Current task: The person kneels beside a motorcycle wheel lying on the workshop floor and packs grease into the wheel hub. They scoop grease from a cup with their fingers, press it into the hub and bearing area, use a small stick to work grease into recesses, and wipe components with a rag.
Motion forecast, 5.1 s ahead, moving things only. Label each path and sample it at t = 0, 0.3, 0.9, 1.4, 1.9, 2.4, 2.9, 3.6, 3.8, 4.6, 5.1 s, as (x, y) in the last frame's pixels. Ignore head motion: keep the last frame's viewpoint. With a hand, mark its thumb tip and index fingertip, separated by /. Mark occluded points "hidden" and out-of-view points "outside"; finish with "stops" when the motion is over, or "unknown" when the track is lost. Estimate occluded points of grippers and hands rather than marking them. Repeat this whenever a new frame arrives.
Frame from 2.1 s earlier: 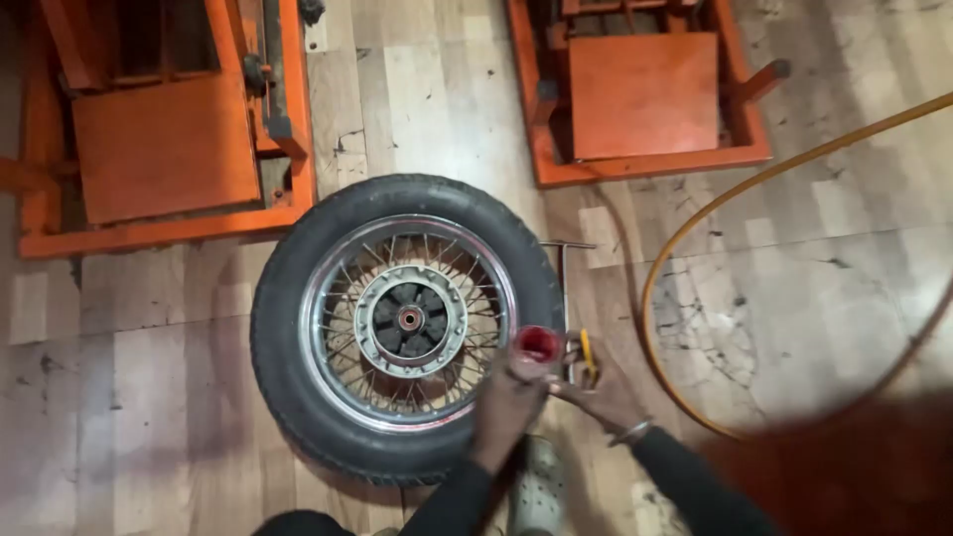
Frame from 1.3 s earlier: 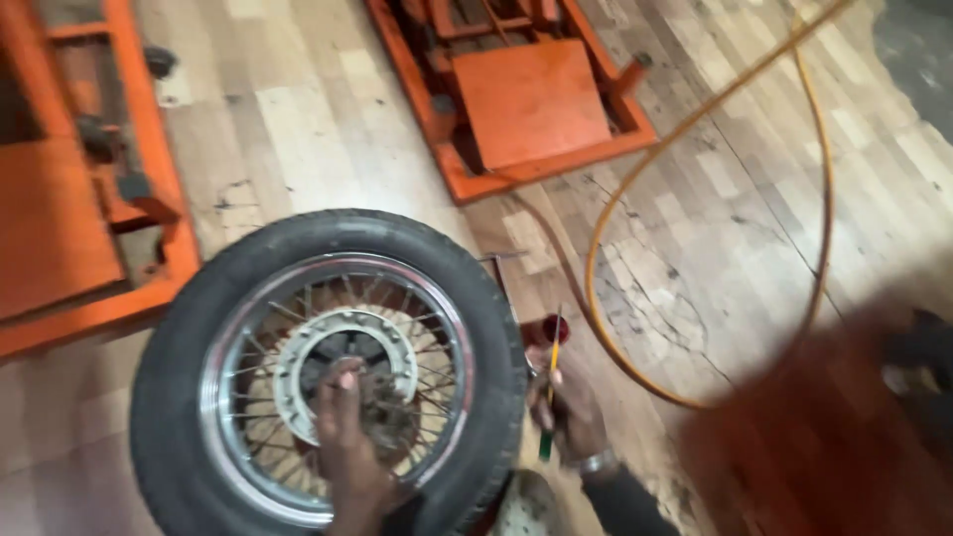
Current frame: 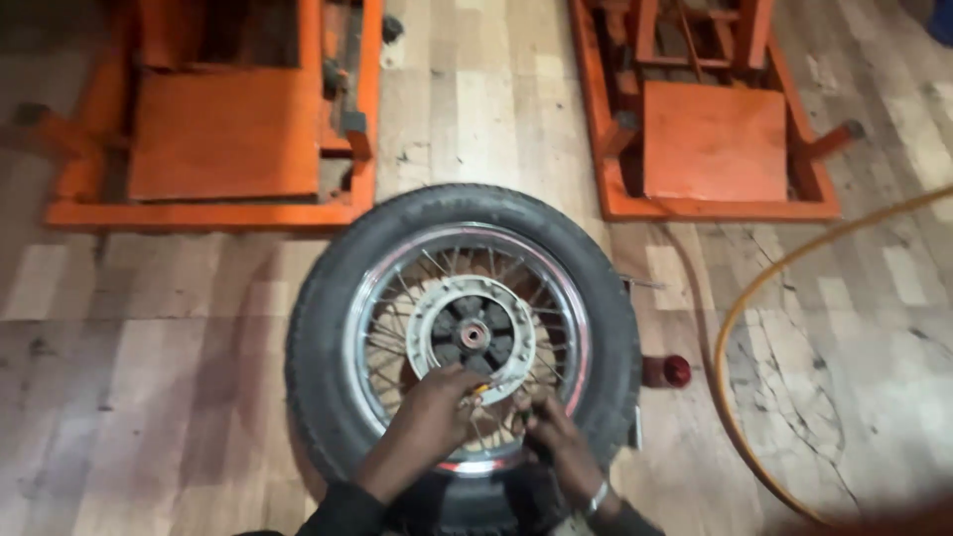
yellow screwdriver with green handle: (491, 389) (507, 385) (478, 451) (503, 436) (516, 444) (516, 402) (525, 355) (524, 344) (511, 342) (484, 366) (484, 368)
dark dirty rag: (471, 402) hidden hidden hidden hidden (442, 393) hidden hidden hidden hidden hidden
small reddish bearing seal ring: (474, 335) (474, 335) (474, 335) (474, 335) (474, 335) (474, 335) (474, 335) (474, 335) (474, 335) (474, 335) (453, 332)
left hand: (462, 401)/(483, 374) (471, 413)/(492, 391) (463, 458)/(469, 454) (471, 448)/(485, 423) (478, 456)/(486, 446) (454, 375)/(455, 365) (446, 351)/(446, 333) (448, 364)/(464, 333) (456, 365)/(461, 336) (469, 354)/(442, 335) (460, 353)/(445, 329)
right hand: (534, 419)/(524, 406) (522, 396)/(523, 394) (521, 461)/(525, 446) (523, 477)/(536, 470) (519, 496)/(509, 463) (543, 430)/(529, 420) (546, 378)/(539, 358) (550, 355)/(542, 348) (538, 359)/(534, 350) (519, 422)/(500, 380) (504, 420)/(496, 380)

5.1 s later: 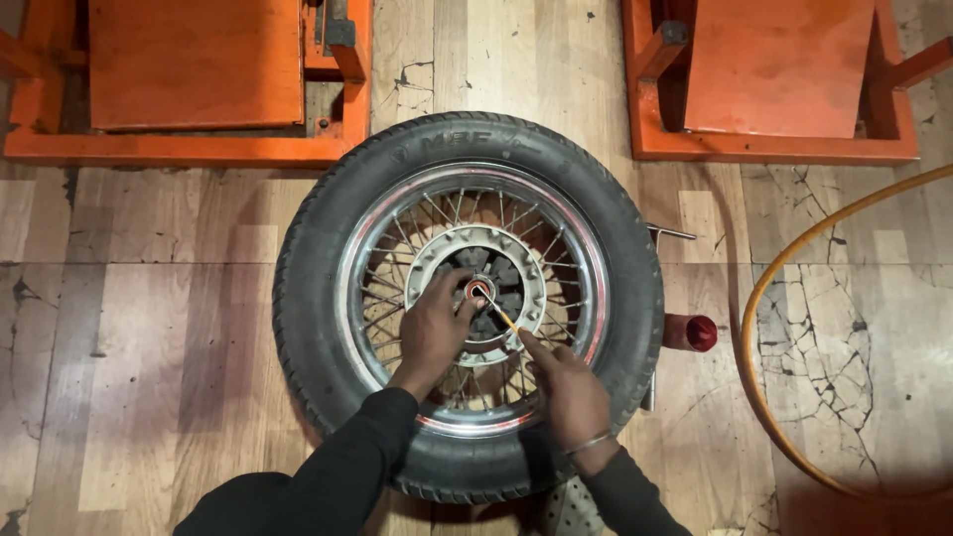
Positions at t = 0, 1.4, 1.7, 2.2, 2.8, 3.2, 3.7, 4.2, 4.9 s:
yellow screwdriver with green handle: (512, 326) (660, 445) stops
dark dirty rag: hidden (522, 378) (523, 364) (546, 337) (567, 333) (546, 337) (557, 337) (513, 383) (579, 315)
small reddish bearing seal ring: (478, 290) (575, 338) (556, 337) (554, 349) (535, 327) (562, 348) (555, 351) (544, 324) (454, 344)
left hand: (483, 303)/(465, 276) (531, 334)/(531, 323) (526, 332)/(522, 330) (521, 342)/(522, 328) (503, 321)/(503, 317) (521, 345)/(521, 327) (518, 340)/(517, 333) (506, 314)/(507, 320) (446, 325)/(447, 336)
right hand: (530, 373)/(521, 331) (512, 384)/(514, 360) (517, 376)/(519, 351) (544, 346)/(551, 318) (547, 333)/(549, 313) (550, 349)/(542, 323) (543, 336)/(547, 327) (513, 365)/(505, 348) (577, 291)/(586, 282)

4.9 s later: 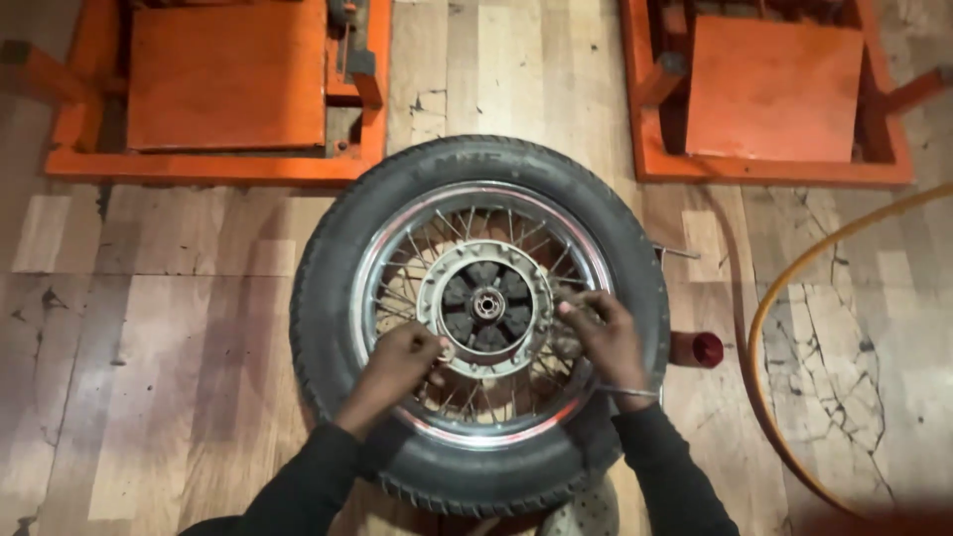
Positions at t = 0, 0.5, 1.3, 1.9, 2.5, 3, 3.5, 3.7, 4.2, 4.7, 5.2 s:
dark dirty rag: (566, 333) (485, 296) (495, 285) (498, 287) (496, 284) (495, 292) (488, 283) (491, 281) (528, 289) (499, 285) (497, 276)
small reddish bearing seal ring: (445, 351) (340, 304) (359, 310) (362, 309) (362, 306) (360, 308) (363, 307) (363, 306) (356, 308) (358, 301) (357, 296)
left hand: (437, 339)/(438, 350) (344, 298)/(333, 308) (366, 308)/(355, 315) (366, 304)/(355, 310) stops
right hand: (564, 310)/(572, 303) (500, 306)/(484, 294) (501, 280)/(513, 266) (505, 296)/(492, 283) (490, 289)/(497, 275) (488, 301)/(497, 292) (511, 292)/(487, 286) (499, 295)/(490, 284) (522, 274)/(525, 279) (512, 290)/(496, 288) (500, 282)/(510, 264)

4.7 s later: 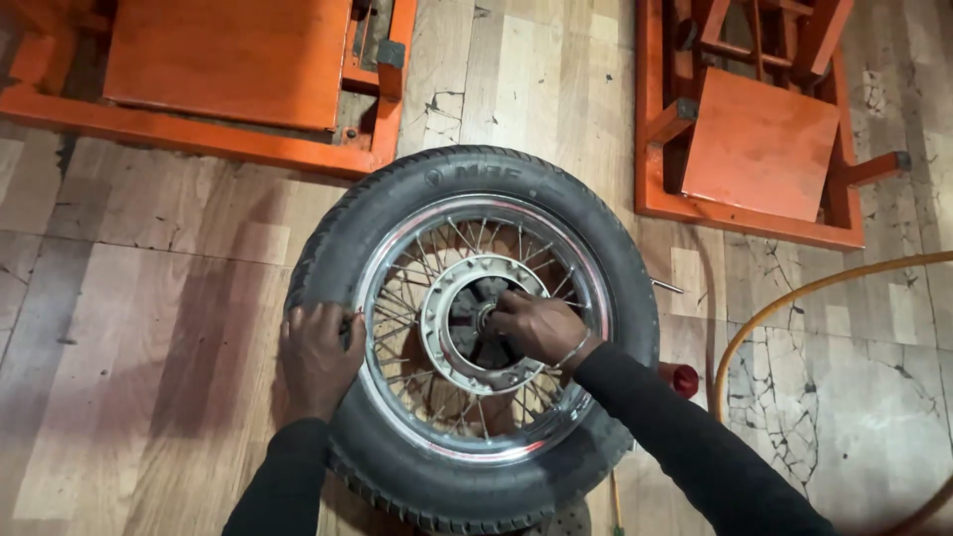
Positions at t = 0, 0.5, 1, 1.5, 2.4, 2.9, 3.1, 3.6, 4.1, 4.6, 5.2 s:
white cup of red grease: (679, 380) (679, 380) (679, 380) (679, 380) (679, 380) (679, 380) (679, 380) (679, 380) (586, 420) (422, 439) (427, 424)
dark dirty rag: (497, 322) (494, 311) (503, 326) (520, 330) (493, 316) (506, 403) (522, 420) hidden hidden hidden (489, 443)
small reddish bearing seal ring: (353, 319) (353, 314) (353, 320) (353, 321) (352, 317) (379, 318) (526, 378) (507, 398) (489, 418) (423, 390) (414, 384)
left hand: (359, 316)/(345, 323) (359, 316)/(346, 321) (359, 318)/(346, 324) (358, 320)/(346, 327) (358, 316)/(346, 321) (388, 320)/(378, 319) (512, 375)/(503, 369) (513, 529)/(504, 512) (486, 415)/(486, 425) (413, 390)/(427, 391) (406, 382)/(417, 380)
right hand: (510, 329)/(493, 324) (496, 318)/(510, 301) (522, 349)/(492, 317) (513, 320)/(512, 317) (497, 329)/(493, 318) (511, 387)/(506, 380) (517, 435)/(501, 410) (644, 412)/(694, 393) (568, 450)/(624, 403) (484, 350)/(478, 330) (502, 346)/(503, 336)

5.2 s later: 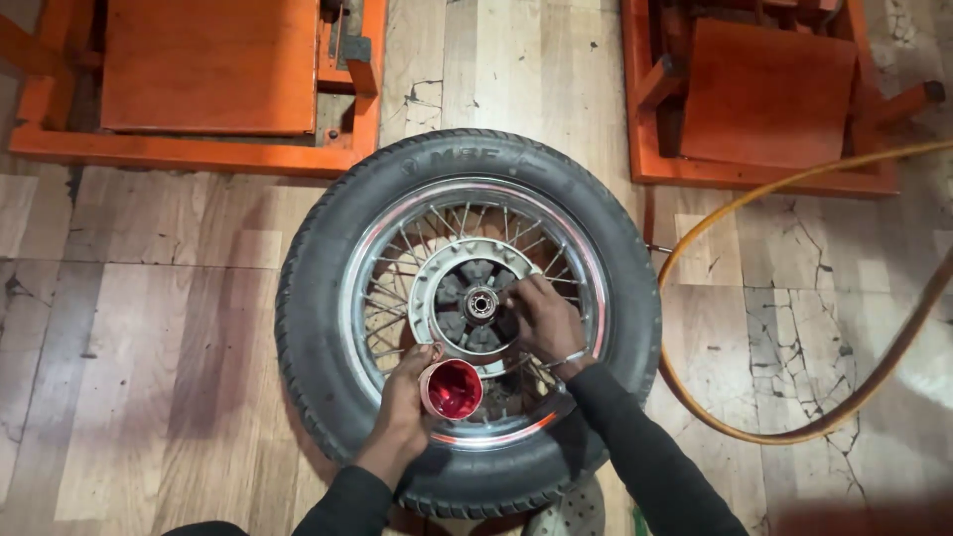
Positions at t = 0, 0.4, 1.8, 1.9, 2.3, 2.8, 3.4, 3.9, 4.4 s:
small reddish bearing seal ring: (433, 351) (435, 348) (418, 341) (421, 340) (420, 338) (420, 336) (422, 336) (424, 349) (408, 344)
left hand: (425, 351)/(436, 348) (422, 347)/(436, 346) (408, 337)/(422, 338) (411, 338)/(426, 336) (410, 337)/(424, 332) (406, 335)/(420, 344) (415, 333)/(425, 343) (415, 344)/(425, 354) (397, 338)/(413, 343)
right hand: (511, 305)/(511, 295) (499, 300)/(502, 296) (654, 330)/(654, 307) (662, 323)/(713, 270) (485, 307)/(482, 294) (503, 300)/(511, 291) (532, 378)/(509, 351) (448, 470)/(459, 423) (551, 446)/(473, 399)

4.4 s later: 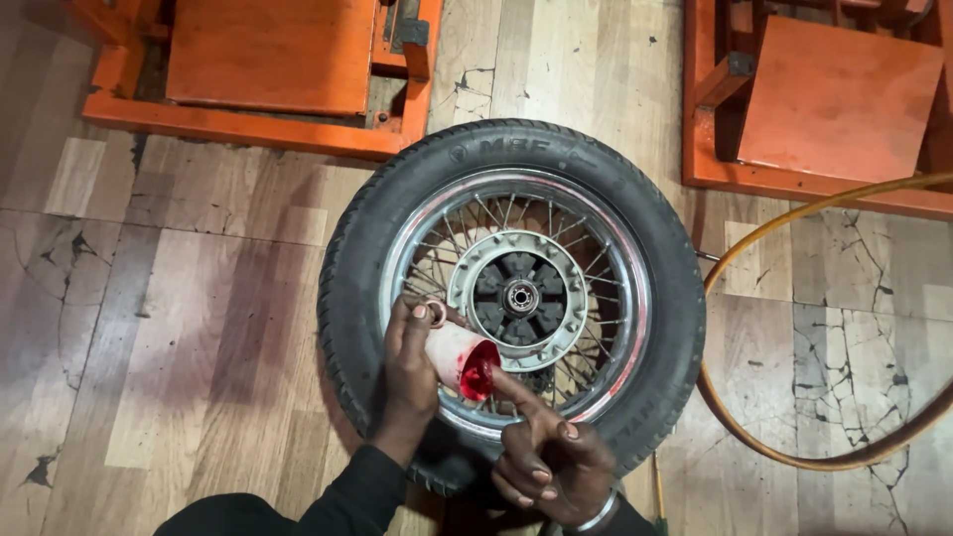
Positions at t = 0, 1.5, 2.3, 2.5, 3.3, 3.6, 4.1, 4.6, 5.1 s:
white cup of red grease: (462, 359) (445, 356) (409, 335) (409, 328) (402, 326) (407, 322) (408, 322) (424, 328) (437, 341)
small reddish bearing seal ring: (432, 313) (413, 316) (366, 296) (364, 290) (358, 289) (362, 285) (365, 283) (388, 283) (407, 290)
left hand: (421, 306)/(437, 313) (398, 314)/(413, 318) (348, 291)/(366, 300) (346, 286)/(364, 293) (343, 285)/(360, 290) (344, 281)/(364, 288) (349, 278)/(368, 288) (375, 280)/(394, 285) (390, 282)/(411, 291)
right hand: (569, 424)/(492, 372) (558, 432)/(489, 387) (510, 340)/(516, 280) (552, 317)/(520, 274) (489, 316)/(515, 261) (517, 325)/(513, 273) (529, 301)/(520, 253) (526, 315)/(519, 268) (450, 458)/(444, 361)

